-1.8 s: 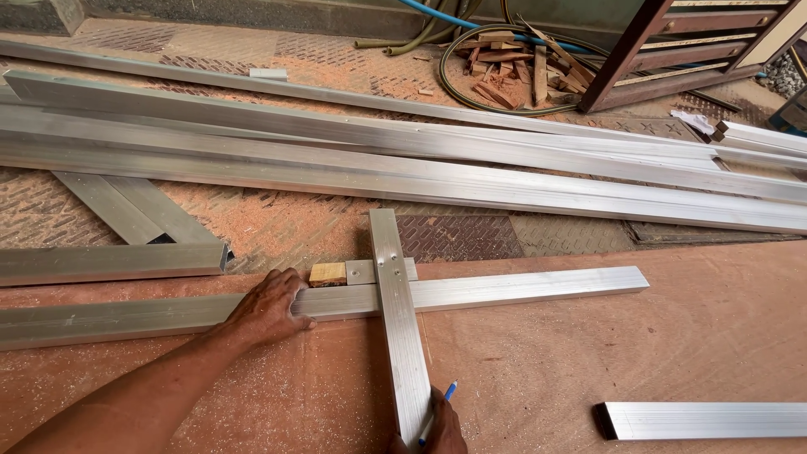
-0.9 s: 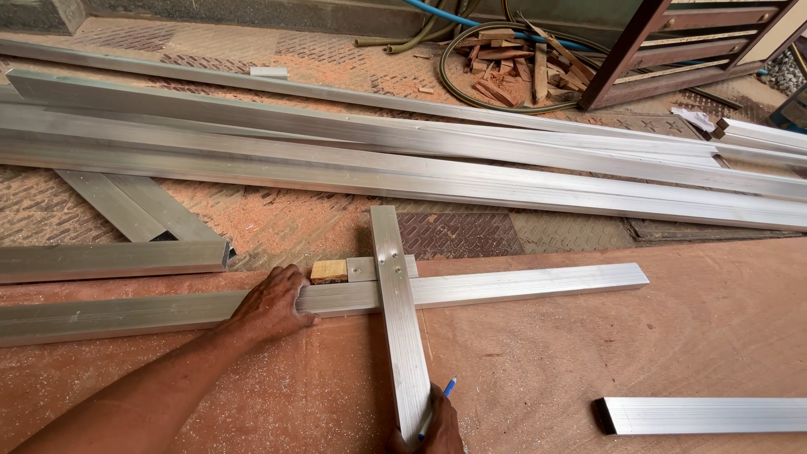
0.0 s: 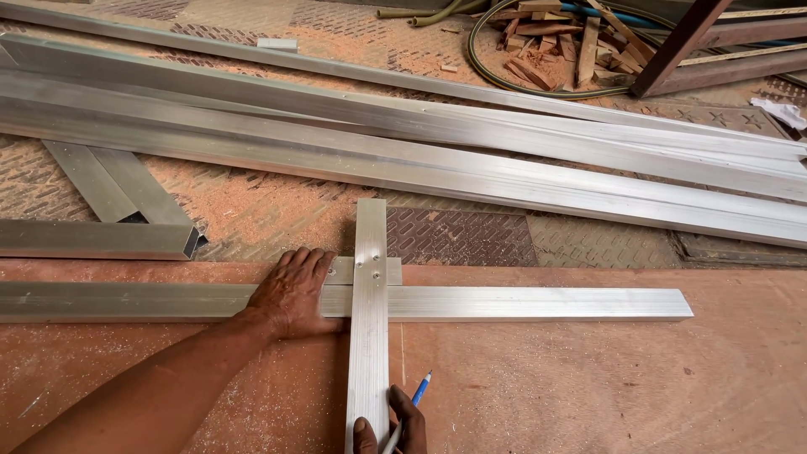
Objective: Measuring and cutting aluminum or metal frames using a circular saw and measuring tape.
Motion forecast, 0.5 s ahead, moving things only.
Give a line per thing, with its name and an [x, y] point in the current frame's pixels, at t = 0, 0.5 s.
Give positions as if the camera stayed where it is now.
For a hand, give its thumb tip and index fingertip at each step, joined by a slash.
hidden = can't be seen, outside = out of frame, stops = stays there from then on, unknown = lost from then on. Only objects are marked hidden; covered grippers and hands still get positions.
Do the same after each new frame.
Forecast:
blue and white pencil: [410, 407] [422, 385]
long aluminum tube: [315, 301] [336, 299]
right hand: [365, 415]/[398, 390] [410, 407]/[439, 385]

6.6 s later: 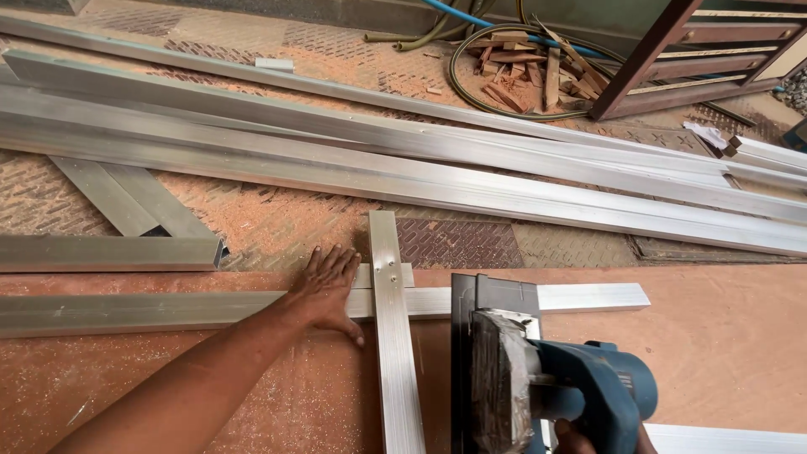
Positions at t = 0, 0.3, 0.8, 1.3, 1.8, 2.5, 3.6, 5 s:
aluminum T-shaped cutting guide: [393, 328] [394, 318] [394, 313] [397, 314] [398, 316] [392, 310] [377, 310] [386, 315]
blue circular saw: hidden [513, 355] [493, 350] [490, 350] [487, 347] [477, 333] [445, 300] hidden
long aluminum tube: [296, 306] [294, 302] [306, 298] [316, 296] [325, 290] [305, 293] [203, 298] [201, 300]
left hand: [358, 342]/[353, 252] [361, 333]/[351, 259] [363, 329]/[354, 256] [363, 327]/[356, 255] [367, 322]/[356, 253] [359, 326]/[352, 254] stops

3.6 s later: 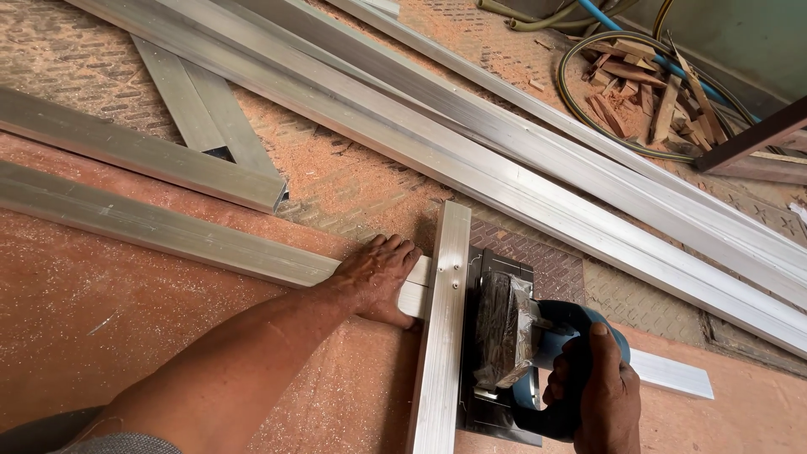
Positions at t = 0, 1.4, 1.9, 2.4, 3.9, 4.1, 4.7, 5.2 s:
aluminum T-shaped cutting guide: [443, 328] [451, 337] [445, 365] stops
blue circular saw: [530, 349] hidden outside outside outside stops
long aluminum tube: [271, 259] [272, 263] [438, 326] stops
short aluminum tube: hidden [574, 338] [574, 338] [565, 327] outside outside outside outside
left hand: [407, 332]/[411, 252] [412, 334]/[418, 250] [435, 277]/[431, 241] [499, 339]/[496, 280] outside outside outside outside

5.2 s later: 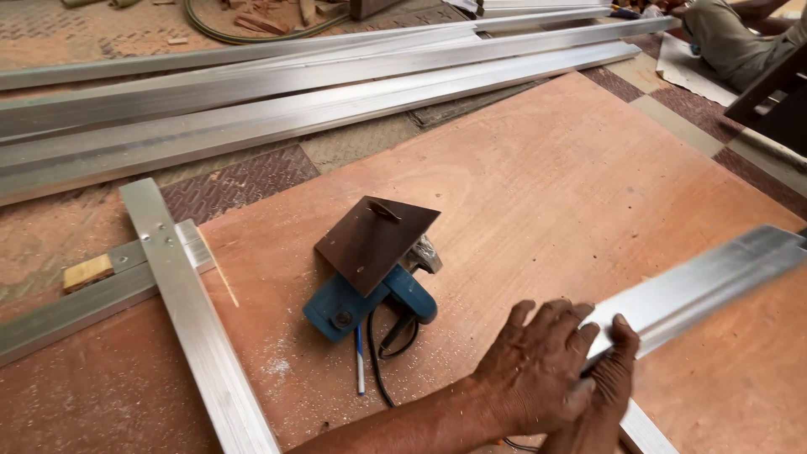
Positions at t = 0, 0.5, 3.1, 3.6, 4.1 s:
blue and white pencil: [359, 359] [359, 359] [359, 359] [359, 359] [335, 339]
long aluminum tube: [88, 304] [88, 304] outside outside outside
short aluminum tube: [681, 284] [631, 351] hidden hidden [689, 450]
short aluminum tube: [697, 306] hidden hidden hidden outside
left hand: [572, 374]/[574, 318] [471, 398]/[466, 383] outside [85, 321]/[105, 308] [119, 322]/[126, 312]
right hand: [627, 324]/[609, 319] [649, 295]/[638, 300] unknown

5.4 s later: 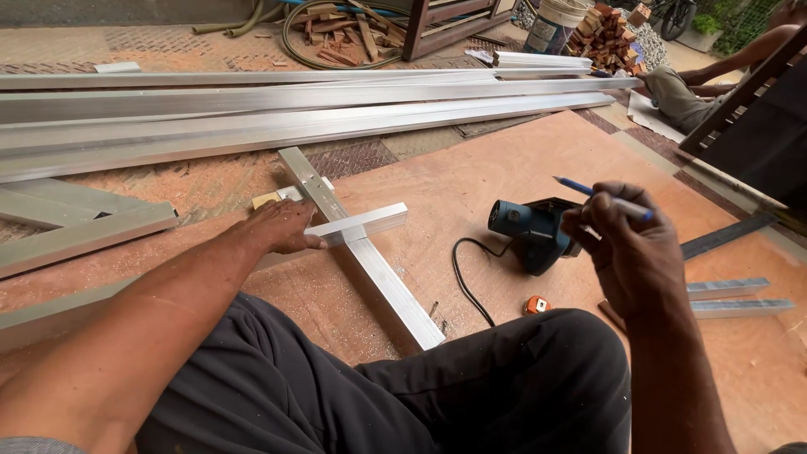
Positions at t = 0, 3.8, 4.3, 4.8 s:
blue and white pencil: [603, 198] hidden hidden [274, 299]
long aluminum tube: [214, 265] outside [39, 394] [193, 331]
orange tape measure: [536, 305] hidden hidden [268, 354]
left hand: [324, 249]/[306, 215] outside outside [241, 353]/[260, 330]

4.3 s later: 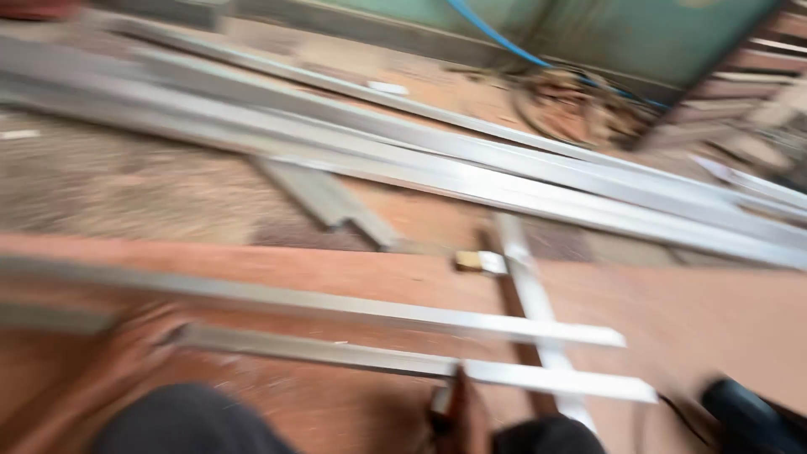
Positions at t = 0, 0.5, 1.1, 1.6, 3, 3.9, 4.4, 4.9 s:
blue and white pencil: hidden [491, 384] [485, 362] [496, 333] [614, 286] [627, 286] stops
long aluminum tube: [290, 349] [394, 355] [390, 334] [394, 305] [480, 293] [502, 295] [498, 295] [473, 300]
long aluminum tube: [303, 304] [303, 304] [392, 320] [405, 285] [522, 259] [551, 259] [546, 260] [512, 267]
orange tape measure: hidden [447, 406] [444, 378] [467, 359] [608, 318] stops
left hand: [183, 342]/[193, 319] [409, 391]/[432, 378] [262, 334]/[265, 292] [267, 323]/[268, 272] [466, 318]/[479, 274] [466, 307]/[477, 279] [467, 309]/[476, 278] [432, 319]/[425, 270]

